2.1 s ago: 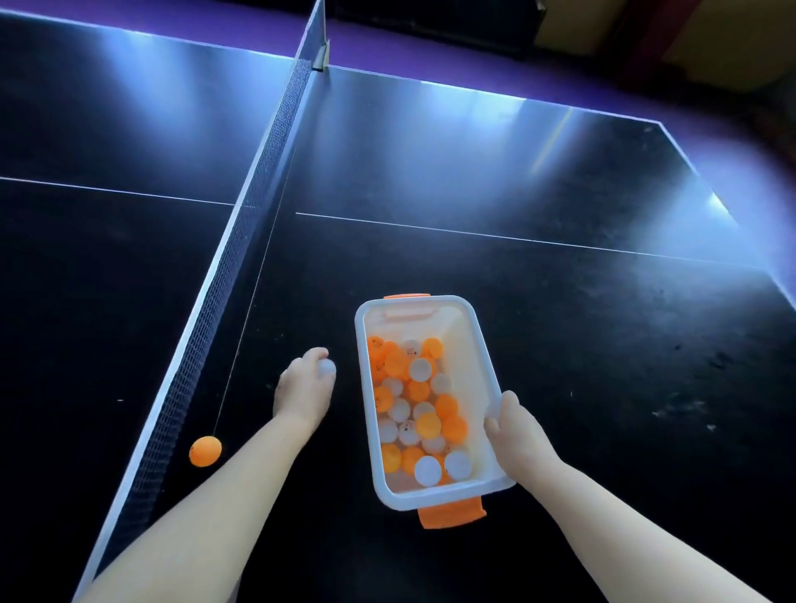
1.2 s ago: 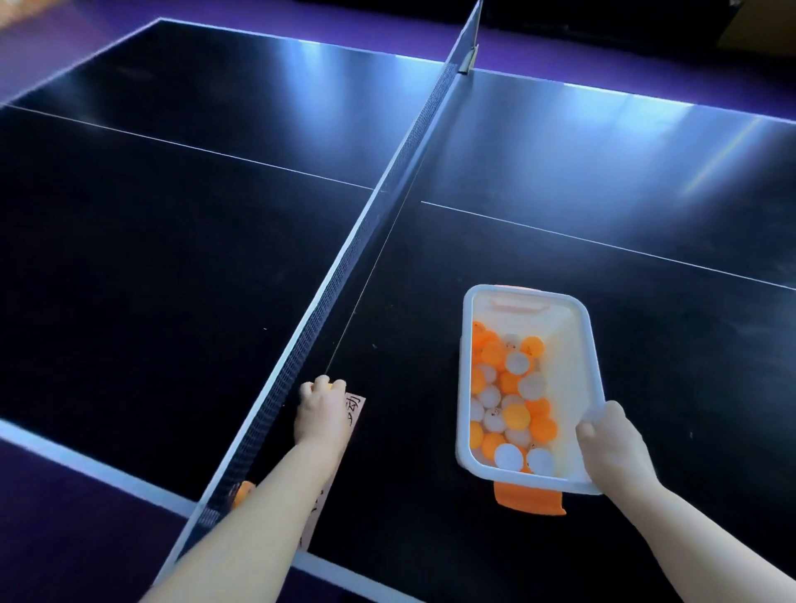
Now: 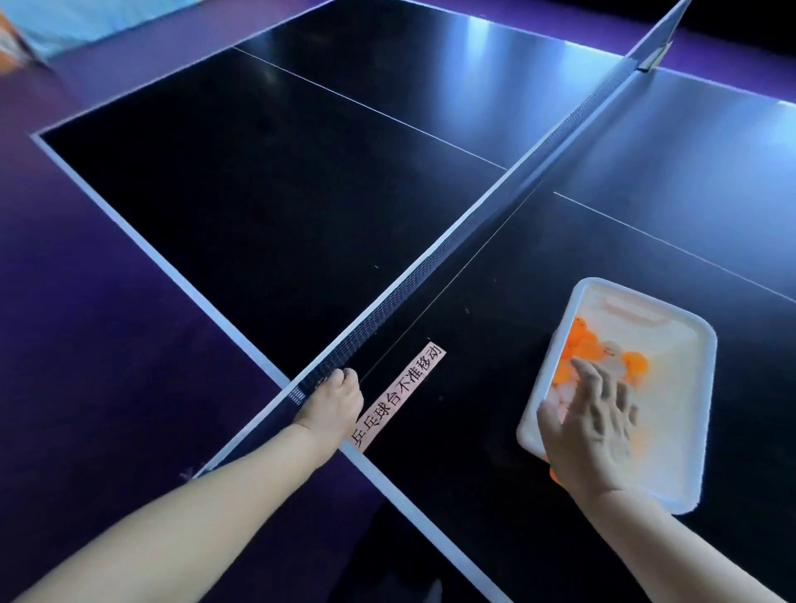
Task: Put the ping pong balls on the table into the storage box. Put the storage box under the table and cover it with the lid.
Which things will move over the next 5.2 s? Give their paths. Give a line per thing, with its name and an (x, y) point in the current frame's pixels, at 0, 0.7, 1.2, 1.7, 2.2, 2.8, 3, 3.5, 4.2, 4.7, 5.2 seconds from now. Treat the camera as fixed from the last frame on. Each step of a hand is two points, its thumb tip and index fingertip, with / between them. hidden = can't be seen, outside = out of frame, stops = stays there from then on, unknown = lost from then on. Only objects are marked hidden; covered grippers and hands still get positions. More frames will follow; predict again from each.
clear plastic storage box with orange latches: (624, 392) (624, 392) (619, 396) outside hidden hidden hidden hidden hidden hidden outside
orange ping pong ball: (407, 379) (521, 364) hidden hidden hidden hidden hidden hidden hidden hidden hidden
left hand: (342, 396)/(354, 380) (526, 387)/(529, 345) (572, 388)/(560, 350) outside unknown
right hand: (549, 399)/(574, 363) (573, 404)/(588, 377) (697, 485)/(684, 497) outside unknown

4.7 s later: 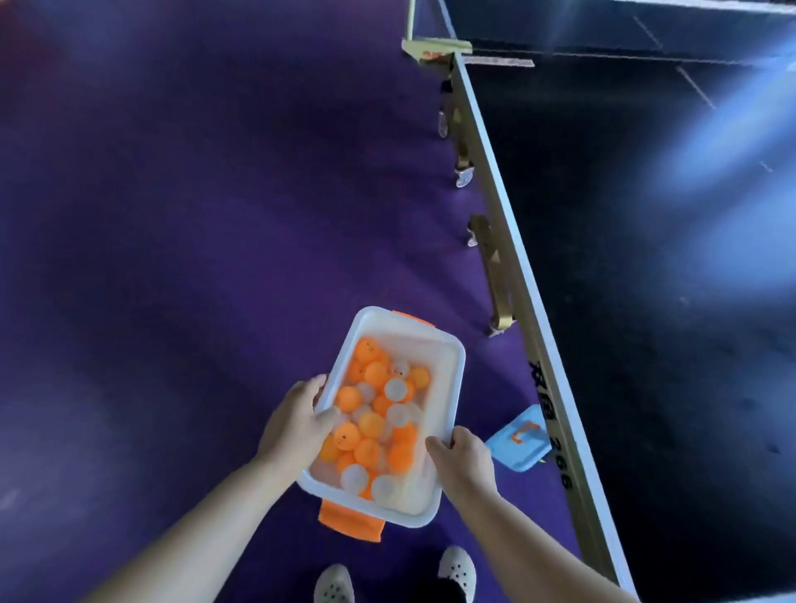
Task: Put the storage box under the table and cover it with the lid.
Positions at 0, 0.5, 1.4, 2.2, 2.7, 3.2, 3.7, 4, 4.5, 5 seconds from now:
clear plastic storage box with orange latches: (386, 418) (420, 441) (427, 433) (422, 444) (420, 458) stops
blue lid with orange handle: (522, 438) (522, 438) (522, 438) (522, 438) (510, 417) (429, 418) (418, 427) stops
left hand: (336, 402)/(324, 368) (365, 438)/(356, 421) (416, 462)/(412, 453) (416, 467)/(409, 463) (430, 449)/(430, 444) (411, 441)/(410, 439) (385, 440)/(380, 438) (386, 439)/(379, 433) (382, 437)/(383, 445) (381, 437)/(381, 437)
right hand: (437, 440)/(450, 454) (435, 461)/(438, 469) (435, 463)/(433, 460) (523, 500)/(523, 483) (491, 461)/(497, 462) (428, 457)/(432, 445) (456, 442)/(458, 424) stops

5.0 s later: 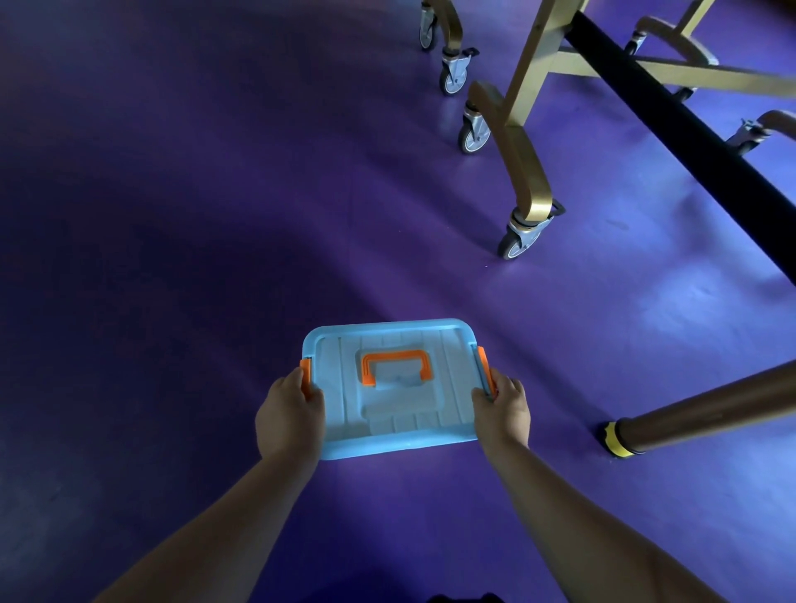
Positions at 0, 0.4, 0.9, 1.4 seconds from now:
clear plastic storage box with orange latches: (396, 414) (396, 414) (481, 388) (521, 355)
blue lid with orange handle: (394, 387) (395, 387) (474, 363) (525, 331)
left hand: (305, 384)/(305, 388) (318, 389)/(311, 394) (416, 378)/(401, 375) (477, 353)/(447, 334)
right hand: (482, 389)/(482, 373) (476, 399)/(491, 371) (492, 397)/(539, 410) (520, 367)/(533, 372)

